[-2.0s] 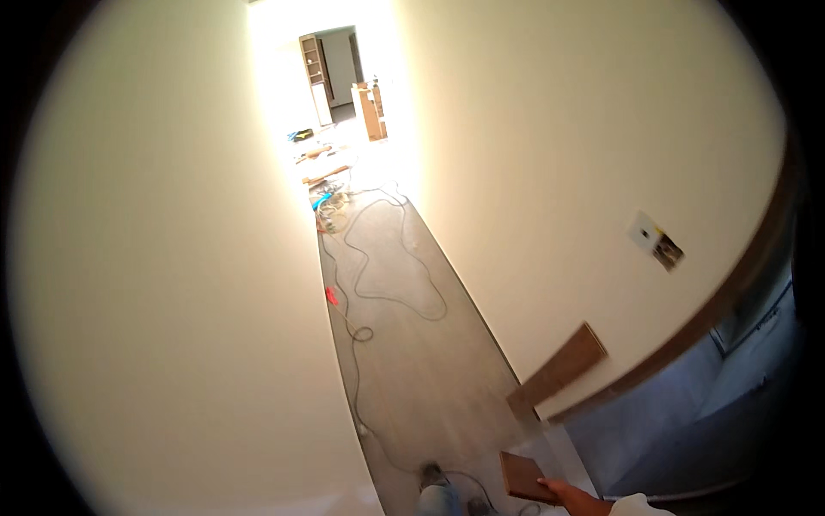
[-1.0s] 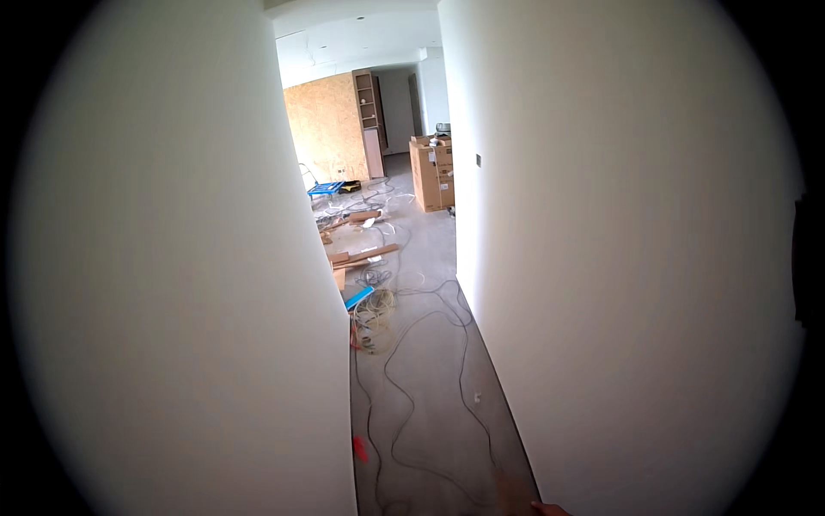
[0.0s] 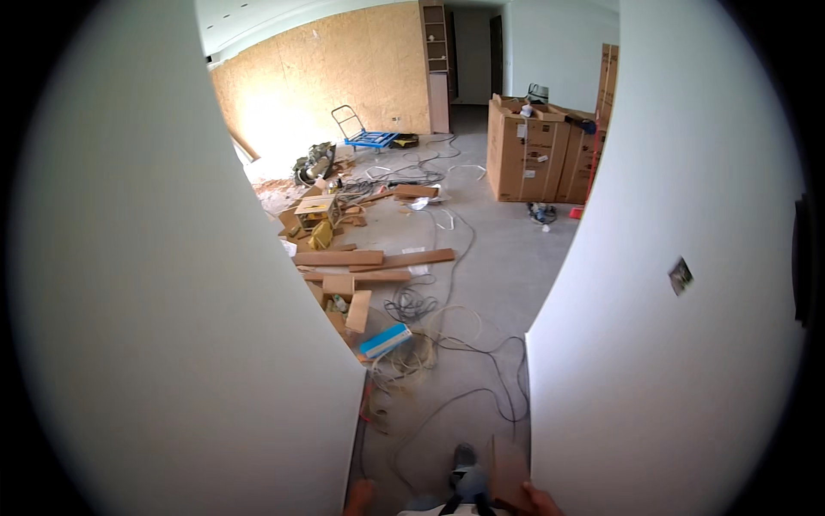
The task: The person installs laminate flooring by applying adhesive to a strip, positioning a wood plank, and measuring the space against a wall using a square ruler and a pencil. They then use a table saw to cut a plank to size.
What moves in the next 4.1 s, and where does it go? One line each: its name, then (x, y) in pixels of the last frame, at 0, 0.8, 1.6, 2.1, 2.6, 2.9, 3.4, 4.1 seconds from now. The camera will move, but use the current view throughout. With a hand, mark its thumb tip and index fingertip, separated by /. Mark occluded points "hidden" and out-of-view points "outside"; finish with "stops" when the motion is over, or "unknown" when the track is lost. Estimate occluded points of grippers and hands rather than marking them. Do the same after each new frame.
short brown laminate plank: (511, 471) (529, 319) (519, 214) (500, 187) (462, 169) (444, 168) (414, 165) (354, 178)
left hand: (380, 480)/(377, 485) (402, 324)/(405, 331) (462, 278)/(470, 286) (443, 231)/(448, 234) (463, 216)/(469, 219) (451, 209)/(456, 212) (408, 201)/(411, 205) (380, 184)/(382, 188)
right hand: (527, 486)/(521, 492) (540, 315)/(543, 330) (522, 208)/(527, 218) (503, 181)/(507, 183) (465, 162)/(469, 168) (447, 163)/(451, 168) (416, 157)/(421, 161) (357, 171)/(363, 172)

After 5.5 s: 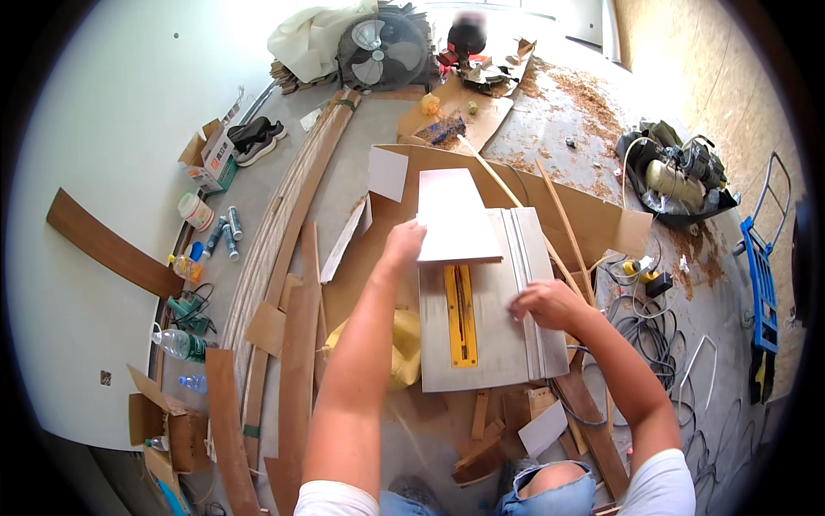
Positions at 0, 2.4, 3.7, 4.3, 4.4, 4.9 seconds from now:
short brown laminate plank: (455, 217) (492, 185) (468, 202) stops
left hand: (428, 224)/(429, 223) (460, 210)/(461, 204) (444, 229)/(439, 219) (448, 233)/(441, 222) stops

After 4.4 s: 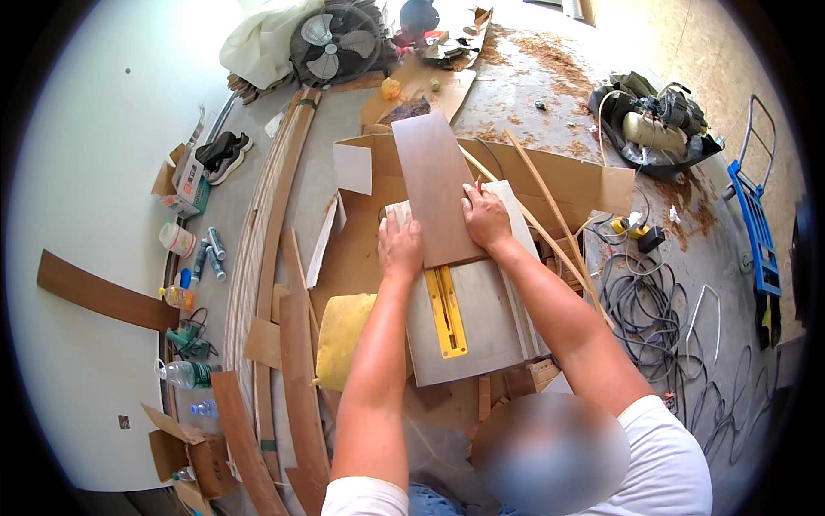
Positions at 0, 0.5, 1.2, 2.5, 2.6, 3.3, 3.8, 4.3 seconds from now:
short brown laminate plank: (436, 188) (437, 191) (439, 201) (443, 210) (444, 212) (450, 228) (452, 243) (452, 256)
red pencil: (477, 184) (478, 187) (480, 199) (485, 209) (486, 211) (494, 231) (496, 244) (501, 259)
left hand: (417, 223)/(410, 212) (415, 226)/(409, 215) (416, 237)/(411, 224) (418, 250)/(412, 236) (419, 253)/(413, 238) (423, 271)/(417, 254) (427, 288)/(421, 270) (429, 305)/(420, 285)
right hand: (464, 200)/(467, 187) (463, 204)/(466, 189) (466, 215)/(470, 199) (470, 227)/(473, 209) (471, 229)/(474, 211) (477, 246)/(481, 226) (482, 262)/(485, 241) (484, 278)/(488, 257)

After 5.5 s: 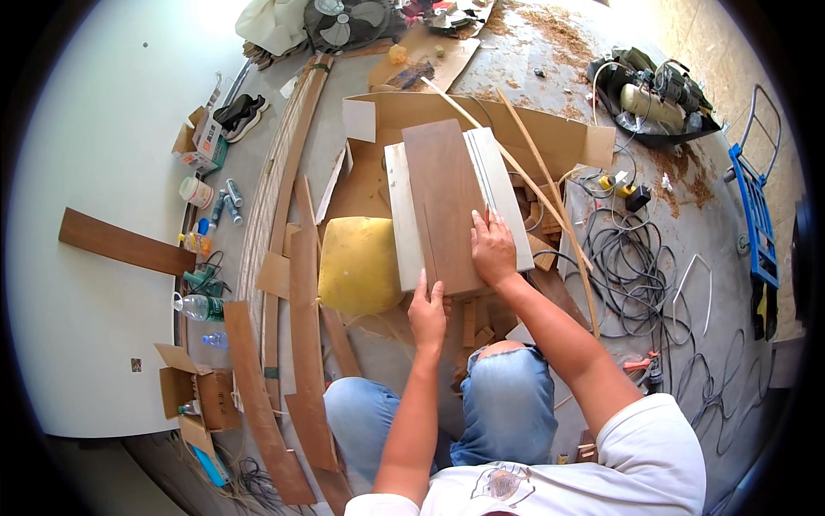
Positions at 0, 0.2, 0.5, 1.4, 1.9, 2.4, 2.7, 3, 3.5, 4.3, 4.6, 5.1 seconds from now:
short brown laminate plank: (445, 206) (442, 205) (444, 200) (446, 203) (446, 206) (447, 211) (447, 216) (452, 228) (455, 244) (457, 268) (460, 276) (459, 285)
red pencil: (487, 214) (485, 212) (490, 203) (492, 213) (493, 218) (495, 221) (497, 229) (499, 241) (506, 258) (516, 276) (518, 282) (516, 296)
left hand: (437, 284)/(423, 269) (434, 281)/(424, 269) (430, 271)/(422, 259) (430, 275)/(419, 265) (432, 281)/(421, 270) (433, 288)/(422, 275) (435, 297)/(425, 282) (438, 311)/(427, 295) (441, 331)/(429, 315) (444, 359)/(431, 342) (448, 371)/(436, 355) (449, 383)/(436, 365)
right hand: (472, 232)/(476, 212) (471, 231)/(475, 211) (470, 222)/(481, 202) (472, 225)/(491, 206) (473, 231)/(492, 211) (475, 237)/(490, 219) (478, 246)/(493, 226) (480, 259)/(495, 237) (483, 277)/(499, 252) (489, 305)/(502, 271) (492, 315)/(500, 281) (494, 326)/(495, 302)

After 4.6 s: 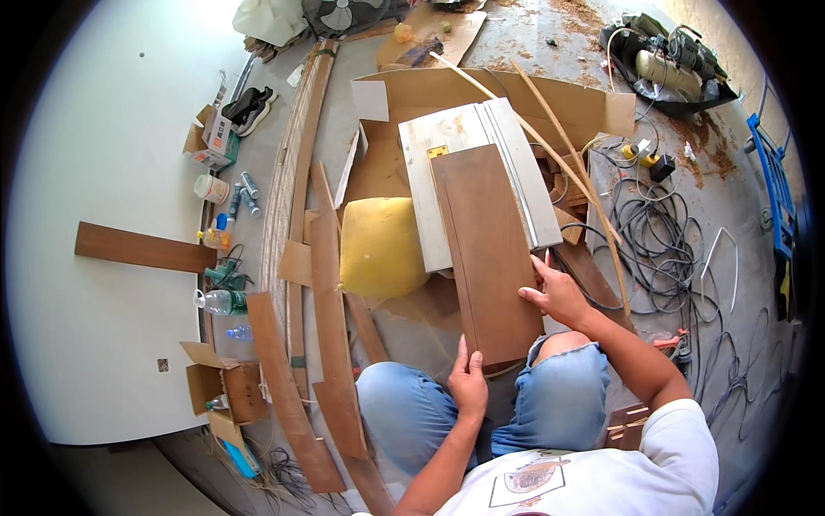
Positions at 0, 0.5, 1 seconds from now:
red pencil: (547, 258) (545, 273) (545, 280)
left hand: (478, 354)/(464, 337) (478, 366)/(464, 348) (480, 372)/(465, 354)
right hand: (521, 293)/(528, 257) (523, 305)/(524, 280) (525, 312)/(525, 292)

